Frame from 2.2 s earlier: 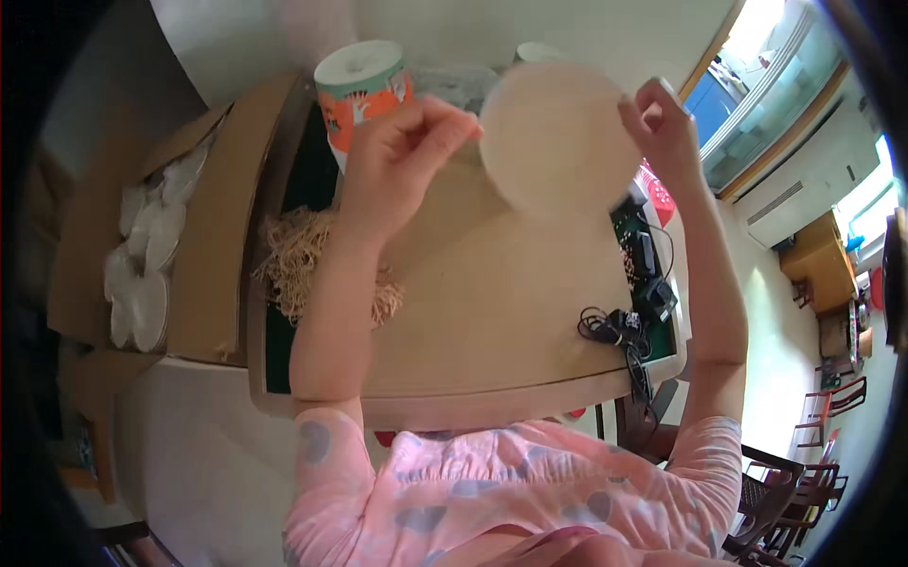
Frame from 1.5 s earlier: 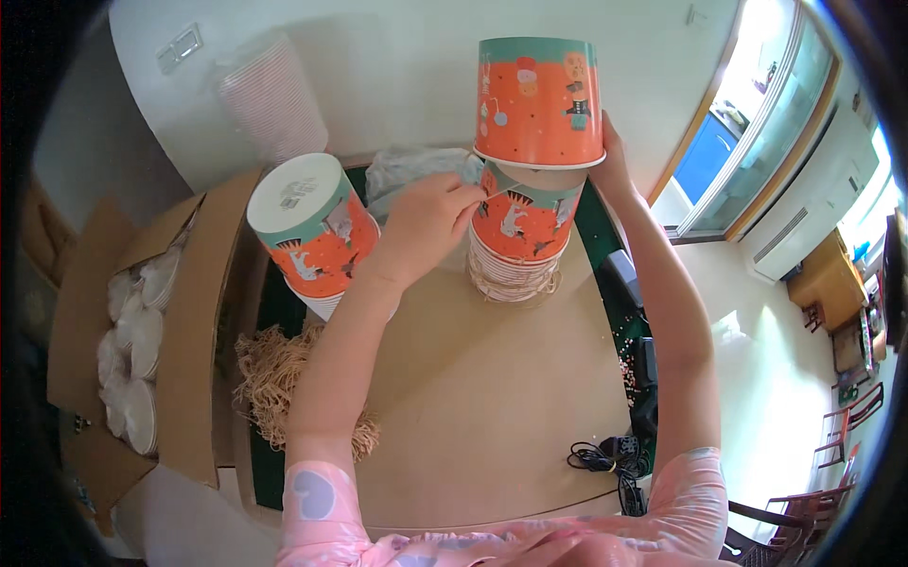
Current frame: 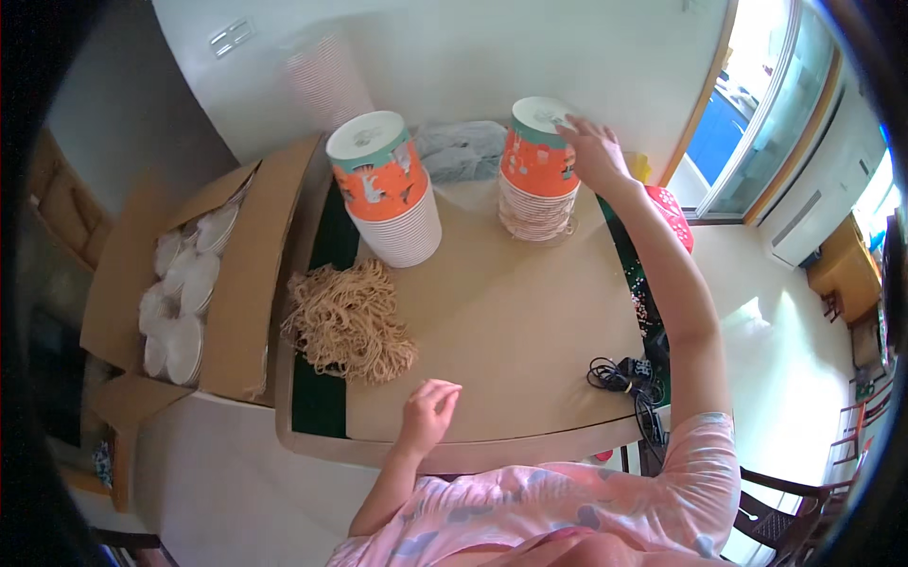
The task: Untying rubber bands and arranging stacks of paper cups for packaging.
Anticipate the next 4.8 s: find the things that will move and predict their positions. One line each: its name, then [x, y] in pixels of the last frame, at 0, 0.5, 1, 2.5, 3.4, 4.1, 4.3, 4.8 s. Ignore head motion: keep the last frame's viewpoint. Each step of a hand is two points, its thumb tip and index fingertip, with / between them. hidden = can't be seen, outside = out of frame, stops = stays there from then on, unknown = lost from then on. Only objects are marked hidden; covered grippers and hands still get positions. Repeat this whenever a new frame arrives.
orange and green paper bucket: [377, 164] [377, 164] [377, 164] [382, 169] [362, 126] [352, 115] [351, 110] [334, 163]
orange and green paper bucket: hidden hidden hidden hidden [388, 193] [376, 184] [375, 181] [430, 246]
left hand: [455, 394]/[458, 389] [468, 410]/[467, 409] [467, 409]/[468, 407] [342, 205]/[338, 199] [331, 171]/[321, 156] [315, 159]/[306, 143] [312, 154]/[305, 136] [326, 255]/[342, 225]

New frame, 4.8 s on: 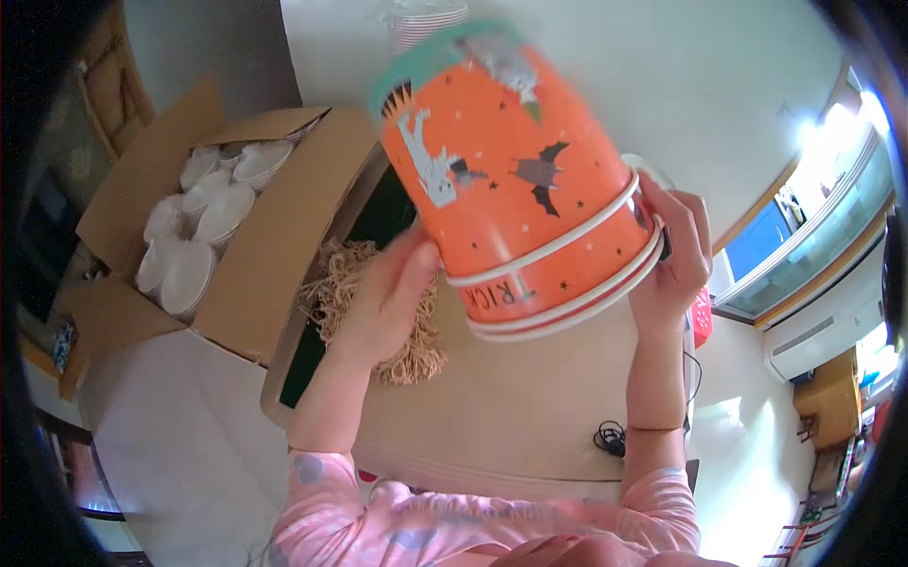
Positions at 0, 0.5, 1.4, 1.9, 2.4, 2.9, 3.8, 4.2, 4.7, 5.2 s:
orange and green paper bucket: [504, 153] [549, 406] [533, 401] stops
orange and green paper bucket: [556, 282] [532, 297] [508, 311] [508, 320] [517, 301] [524, 283] stops
orange and green paper bucket: [570, 315] [549, 395] [511, 307] [513, 311] [511, 303] [593, 265] [608, 338] stops
left hand: [429, 246]/[446, 216] [435, 408]/[459, 427] [449, 356]/[450, 340] [457, 328]/[452, 301] [439, 303]/[446, 294] [447, 325]/[450, 307] [422, 374]/[421, 364] [378, 375]/[377, 369] [408, 328]/[401, 329] [400, 423]/[395, 422]
right hand: [642, 221]/[644, 180] [597, 348]/[599, 327] [558, 278]/[568, 277] [554, 278]/[559, 275] [562, 265]/[566, 261] [675, 249]/[674, 241] [651, 374]/[658, 369] [659, 388]/[664, 380] [647, 415]/[652, 407] [546, 466]/[544, 458]

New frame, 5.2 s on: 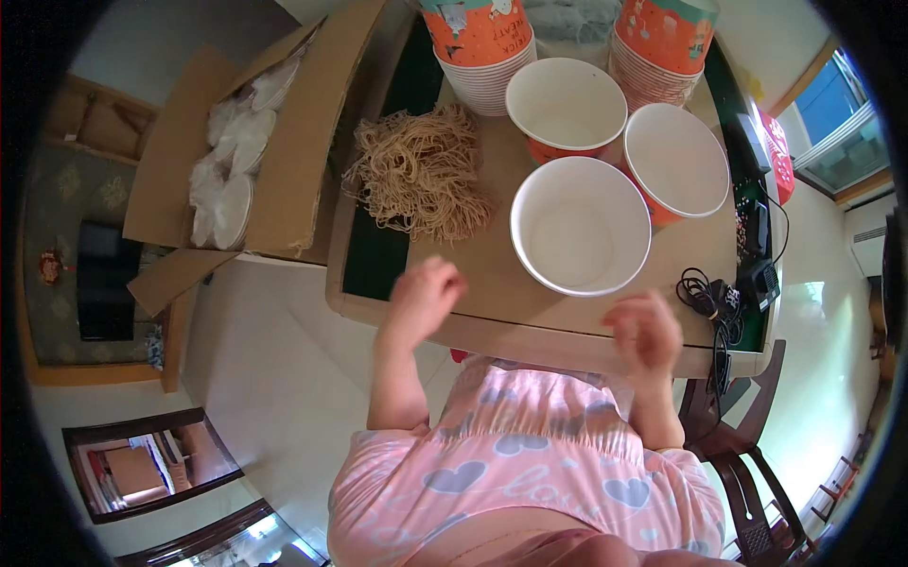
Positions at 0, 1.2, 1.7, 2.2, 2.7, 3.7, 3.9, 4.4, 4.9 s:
orange and green paper bucket: [580, 225] [580, 225] [580, 225] [580, 225] [579, 224] [570, 227] [575, 229] [576, 230] [560, 229]
piece of tan twine: hidden hidden [536, 325] [603, 311] [607, 293] hidden hidden hidden [587, 288]
left hand: [458, 285]/[453, 286] [511, 341]/[515, 332] [528, 324]/[528, 322] [574, 282]/[576, 274] [573, 267]/[584, 238] [545, 268]/[557, 235] [549, 270]/[568, 232] [563, 273]/[580, 234] [584, 258]/[588, 253]
right hand: [615, 322]/[612, 310] [542, 338]/[527, 326] [537, 337]/[540, 325] [627, 318]/[630, 317] [621, 259]/[626, 258] [588, 270]/[598, 265] [583, 274]/[594, 268] [583, 275]/[597, 271] [595, 268]/[602, 260]

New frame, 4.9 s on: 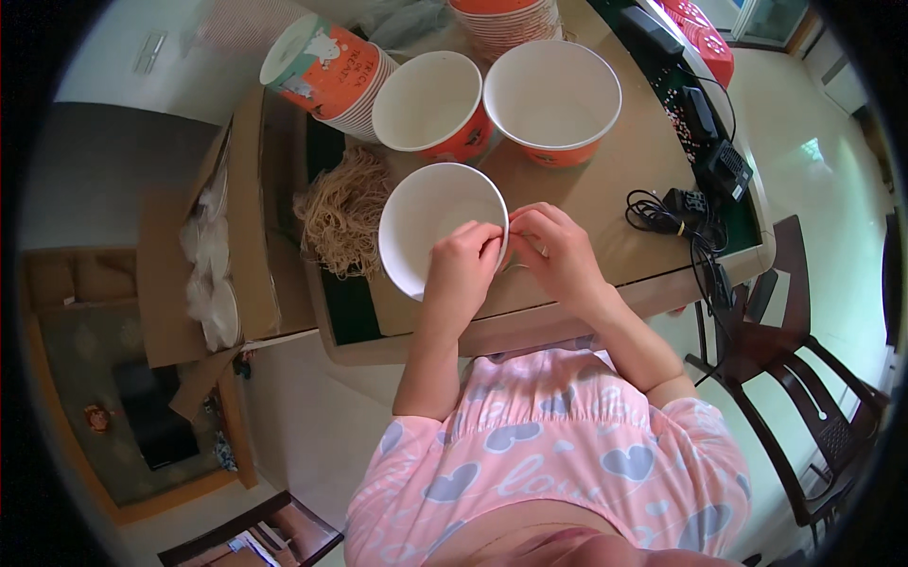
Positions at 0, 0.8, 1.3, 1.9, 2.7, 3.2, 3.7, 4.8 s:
piece of tan twine: [514, 265] [493, 256] [493, 306] [488, 307] [488, 307] [495, 238] [474, 305] [481, 307]
left hand: [497, 238]/[501, 231] [484, 230]/[490, 230] [483, 226]/[486, 228] [508, 236]/[508, 236] [499, 238]/[493, 243] [491, 258]/[499, 238] [471, 227]/[483, 238] [485, 246]/[481, 246]
right hand: [514, 242]/[516, 232] [476, 324]/[465, 314] [493, 249]/[491, 225] [495, 222]/[493, 213] [512, 207]/[514, 200] [504, 220]/[505, 215] [501, 228]/[504, 223] [494, 237]/[499, 229]

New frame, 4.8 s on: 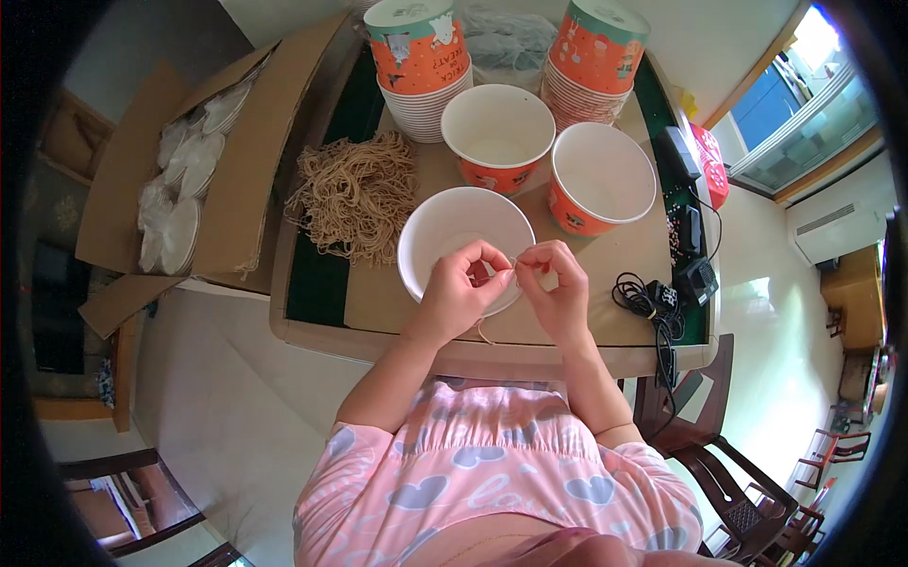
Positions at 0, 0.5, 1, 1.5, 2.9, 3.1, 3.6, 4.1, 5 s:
piece of tan twine: [482, 326] [480, 330] [472, 327] [500, 262] [493, 263] [502, 264] [516, 261] [524, 275] [494, 266]
left hand: [507, 272]/[503, 272] [503, 266]/[505, 258] [489, 261]/[489, 258] [492, 262]/[492, 260] [490, 248]/[478, 258] [496, 251]/[481, 259] [512, 259]/[498, 260] [516, 267]/[509, 286] [452, 242]/[457, 268]
right hand: [517, 268]/[526, 263] [514, 269]/[522, 264] [509, 274]/[517, 267] [499, 274]/[502, 267] [497, 278]/[502, 274] [502, 276]/[509, 274] [520, 269]/[525, 265] [521, 284]/[530, 277] [533, 292]/[538, 289]

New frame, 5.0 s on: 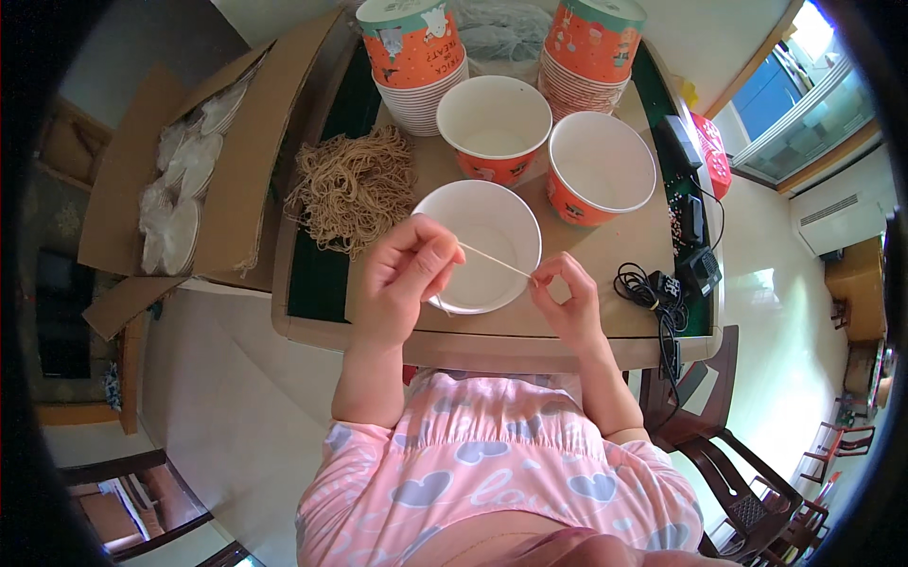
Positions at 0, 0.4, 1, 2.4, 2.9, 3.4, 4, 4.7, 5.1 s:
orange and green paper bucket: [475, 247] [470, 244] [497, 249] [475, 250] [470, 249] [475, 244] [469, 252] [464, 253] [465, 260]
piece of tan twine: [491, 258] [475, 247] [490, 214] [441, 248] [456, 239] [459, 262] [454, 293] [441, 266] [483, 292]
left hand: [445, 234]/[452, 260] [424, 233]/[433, 252] [468, 248]/[480, 259] [442, 269]/[457, 279] [468, 273]/[477, 277] [470, 307]/[493, 316] [468, 337]/[484, 338] [485, 320]/[494, 302] [471, 294]/[473, 279]
right hand: [533, 284]/[538, 280] [527, 269]/[538, 252] [521, 199]/[518, 191] [523, 335]/[517, 331] [641, 294]/[641, 275] [498, 347]/[484, 339] [588, 297]/[590, 277] [525, 326]/[525, 320] [509, 285]/[512, 278]

